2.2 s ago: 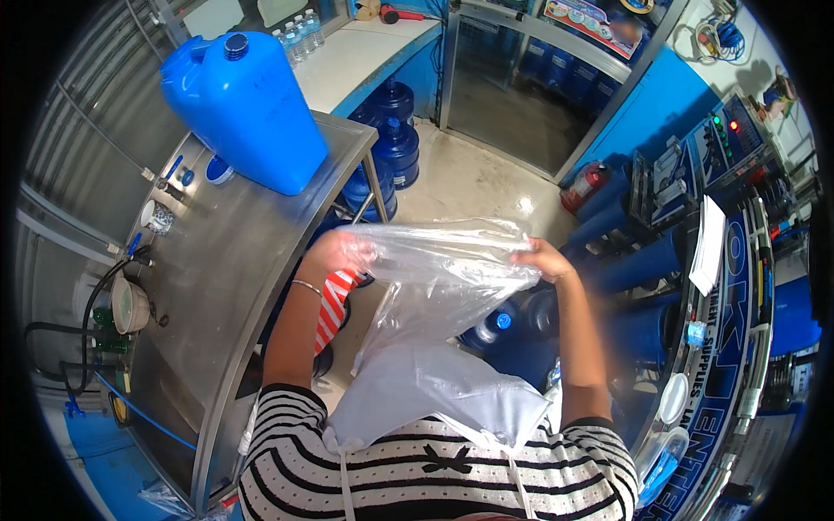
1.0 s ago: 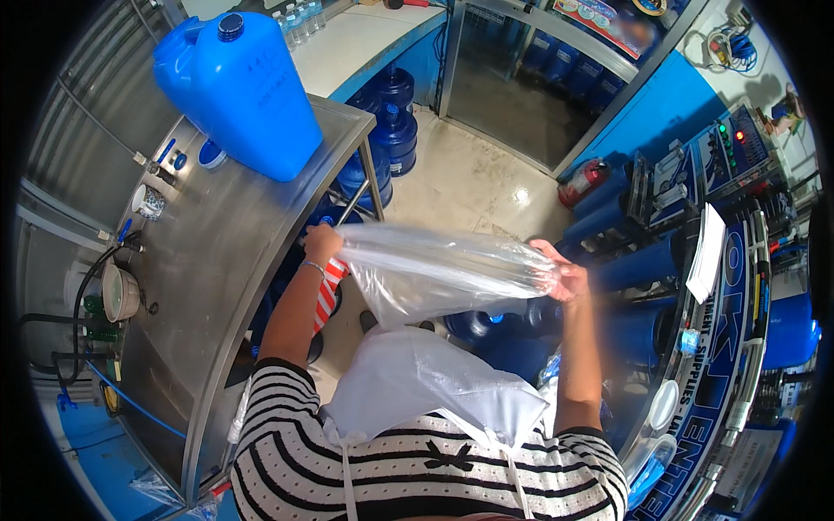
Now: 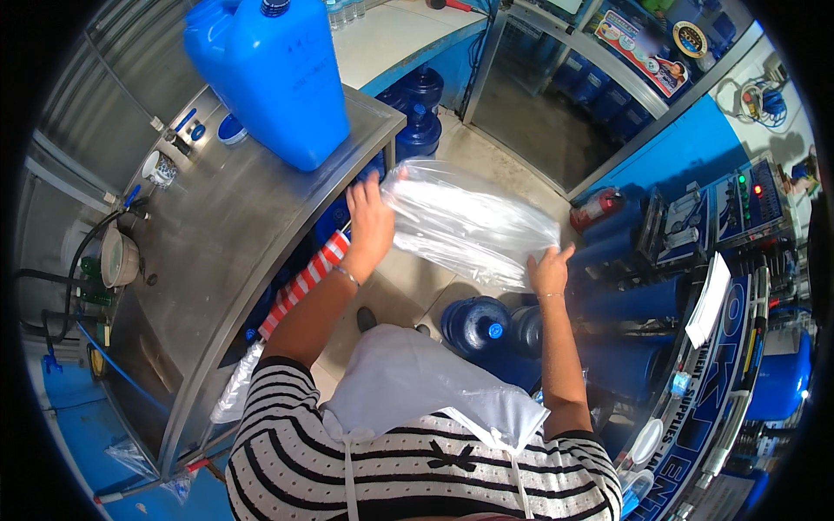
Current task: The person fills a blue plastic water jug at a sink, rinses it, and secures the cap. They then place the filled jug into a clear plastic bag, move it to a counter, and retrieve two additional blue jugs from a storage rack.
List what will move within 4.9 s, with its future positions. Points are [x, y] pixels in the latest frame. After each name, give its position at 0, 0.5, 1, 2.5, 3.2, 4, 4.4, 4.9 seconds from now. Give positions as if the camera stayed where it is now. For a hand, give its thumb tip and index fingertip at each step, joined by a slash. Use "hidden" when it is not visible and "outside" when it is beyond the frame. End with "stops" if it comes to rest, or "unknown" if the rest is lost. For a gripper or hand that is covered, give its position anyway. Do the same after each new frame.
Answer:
blue plastic water jug: [271, 78] [271, 78] [271, 78] [504, 19] [382, 149] [386, 146] [429, 146] [439, 95]
clear plastic bag: [467, 228] [420, 254] [303, 182] [266, 227] [248, 232] [209, 148] [192, 75] [326, 2]
left hand: [380, 217]/[390, 192] [342, 248]/[355, 240] [228, 261]/[226, 227] [194, 220]/[239, 190] [213, 190]/[233, 152] [218, 102]/[254, 59] [340, 15]/outside [259, 104]/[243, 90]
right hand: [529, 267]/[542, 258] [483, 263]/[497, 251] [410, 23]/[430, 27] [579, 97]/[575, 94] [491, 229]/[475, 216] [483, 213]/[485, 196] [481, 196]/[490, 190] [498, 189]/[481, 177]

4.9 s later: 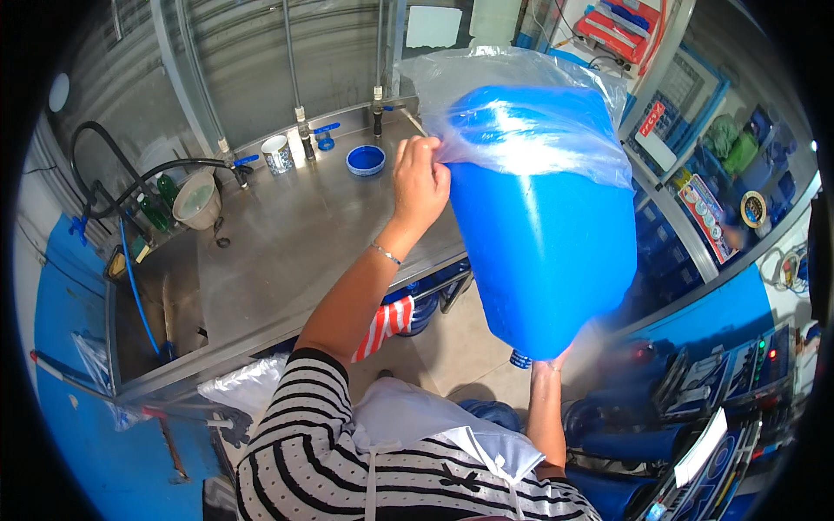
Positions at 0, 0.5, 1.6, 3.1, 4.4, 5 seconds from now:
blue plastic water jug: [545, 219] [549, 213] [545, 215] [529, 200] [430, 129] [433, 139]
clear plastic bag: [528, 124] [535, 122] [522, 119] [519, 184] [418, 185] [442, 198]
left hand: [439, 171]/[436, 154] [475, 168]/[447, 121] [448, 208]/[476, 163] [402, 210]/[336, 158] [453, 212]/[482, 205] [500, 287]/[511, 291]
right hand: [570, 316]/[559, 302] [573, 313]/[561, 299] [558, 325]/[563, 321] [564, 296]/[558, 282] [437, 72]/[451, 64] [598, 248]/[606, 226]

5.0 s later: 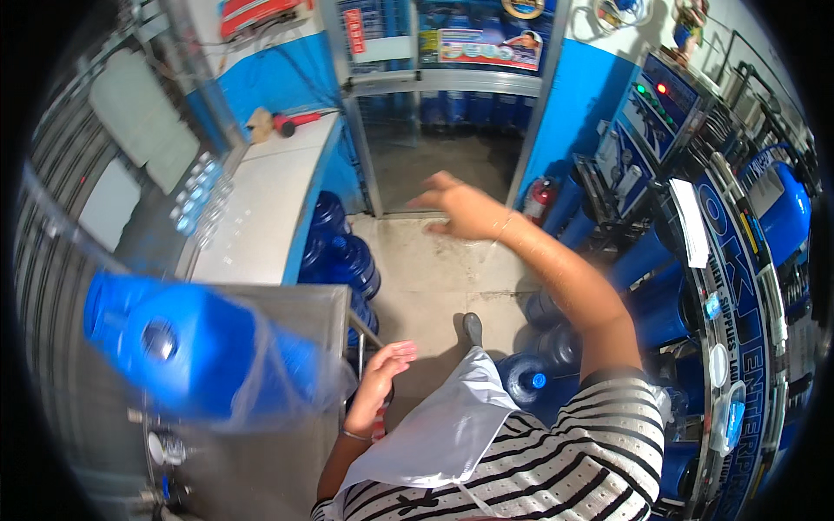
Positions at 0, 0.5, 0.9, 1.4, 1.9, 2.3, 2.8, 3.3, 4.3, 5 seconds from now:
blue plastic water jug: [202, 349] [202, 349] [202, 349] [202, 349] [186, 355] [186, 362] [185, 364] stops
clear plastic bag: [287, 371] [287, 371] [287, 371] [287, 371] [271, 364] [269, 346] [266, 345] [260, 353] [253, 349] [254, 347]
left hand: [401, 357]/[411, 343] [491, 193]/[498, 190] [496, 182]/[502, 179] [417, 129]/[418, 116] [151, 347]/[130, 371] [163, 363]/[156, 384] [164, 367]/[161, 397] [162, 386]/[155, 413] [160, 390]/[148, 411] [155, 387]/[143, 406]
right hand: [434, 229]/[417, 201] [635, 127]/[637, 127] [649, 128]/[650, 129] [500, 162]/[492, 153] [269, 266]/[247, 271] [172, 330]/[156, 338] [154, 351]/[156, 355] [159, 355]/[158, 361] [163, 340]/[163, 340] [172, 339]/[167, 339]

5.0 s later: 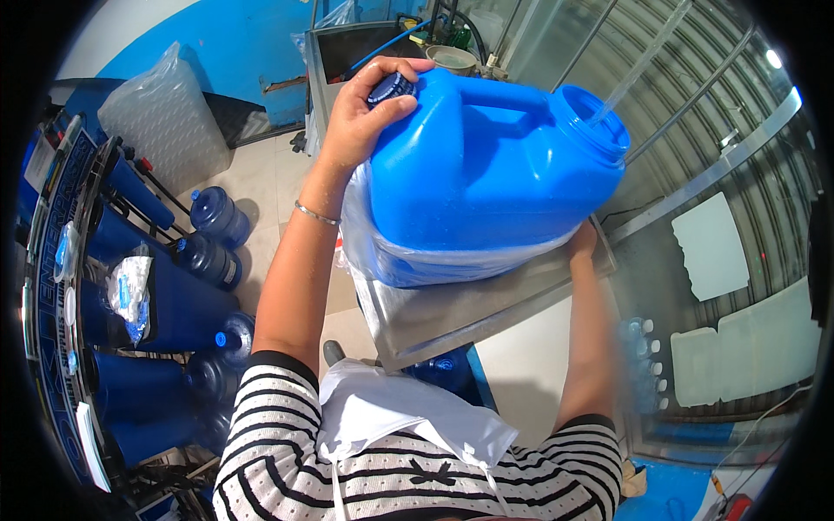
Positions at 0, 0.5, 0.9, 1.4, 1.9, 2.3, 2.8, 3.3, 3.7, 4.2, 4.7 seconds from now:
blue plastic water jug: [482, 176] [471, 186] [255, 94] [262, 127] [315, 2] outside [387, 12] [378, 41] [444, 183] [472, 192] [484, 191]
clear plastic bag: [450, 263] [379, 241] [267, 173] [244, 130] [311, 2] outside [396, 16] [315, 25] [368, 242] [427, 288] [442, 283]
left hand: [414, 102]/[418, 78] [320, 268]/[330, 258] [260, 269]/[269, 270] [181, 154]/[196, 147] outside outside outside [245, 49]/[255, 39] [319, 269]/[340, 275] [381, 180]/[376, 94] [387, 173]/[390, 99]
right hand: [565, 220]/[570, 216] [600, 155]/[592, 127] [196, 64]/[211, 48] [325, 116]/[338, 103] [360, 38]/[354, 38] [389, 28]/[380, 23] [413, 74]/[401, 67] [479, 69]/[496, 71] [505, 106]/[513, 79] [584, 218]/[594, 194] [583, 213]/[575, 207]

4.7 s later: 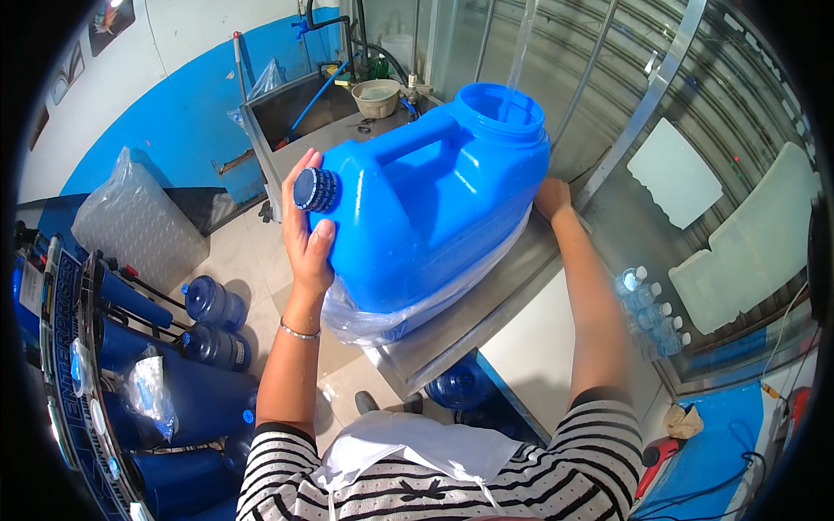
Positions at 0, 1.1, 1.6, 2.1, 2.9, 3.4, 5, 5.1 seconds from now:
blue plastic water jug: [424, 208] [421, 228] stops
clear plastic bag: [417, 302] [395, 283] stops
left hand: [326, 224]/[315, 158] [300, 336]/[294, 313] [236, 396]/[231, 384] [220, 357]/[219, 348] [213, 246]/[213, 245] [180, 214]/[179, 212] [278, 304]/[285, 318] [279, 314]/[287, 329]
right hand: [542, 191]/[533, 188] [528, 377]/[536, 326] [242, 354]/[228, 331] [243, 269]/[239, 250] [234, 198]/[233, 192] [188, 176]/[188, 172] [289, 337]/[312, 339] [295, 349]/[319, 351]

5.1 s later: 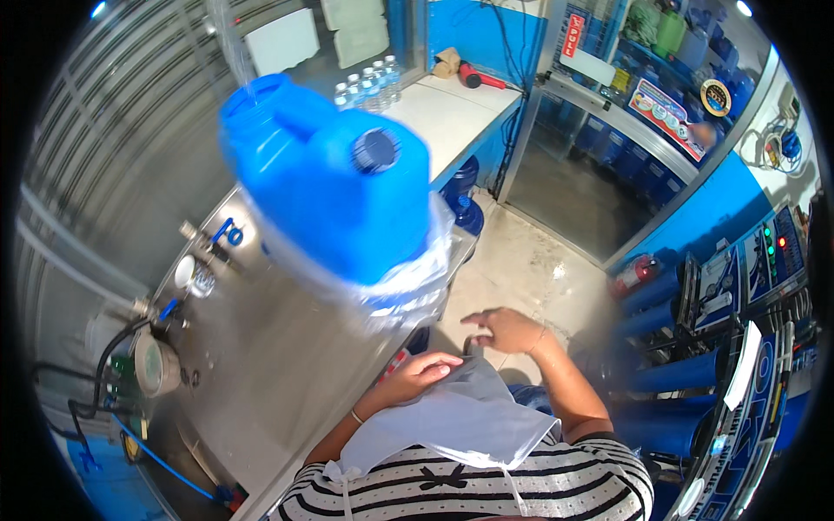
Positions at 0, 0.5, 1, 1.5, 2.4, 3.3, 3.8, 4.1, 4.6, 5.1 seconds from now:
metal-framed glass door: [619, 133] [619, 133] [622, 135] [607, 151] [686, 263] [694, 197] [694, 197] [694, 197] hidden hidden
left hand: [447, 373]/[457, 364] [516, 230]/[514, 218] [521, 206]/[521, 192] [549, 116]/[532, 87] [639, 211]/[653, 216] [609, 122]/[613, 124] [634, 123]/[637, 128] [655, 126]/[657, 129] [689, 151]/[691, 154] [720, 183]/[721, 188]
right hand: [473, 343]/[463, 321] [551, 127]/[550, 104] [574, 102]/[578, 95] [588, 148]/[589, 137] [622, 215]/[625, 207] [644, 149]/[645, 145] [658, 163]/[661, 165] [673, 159]/[674, 159] [696, 175]/[697, 178] [720, 206]/[720, 211]

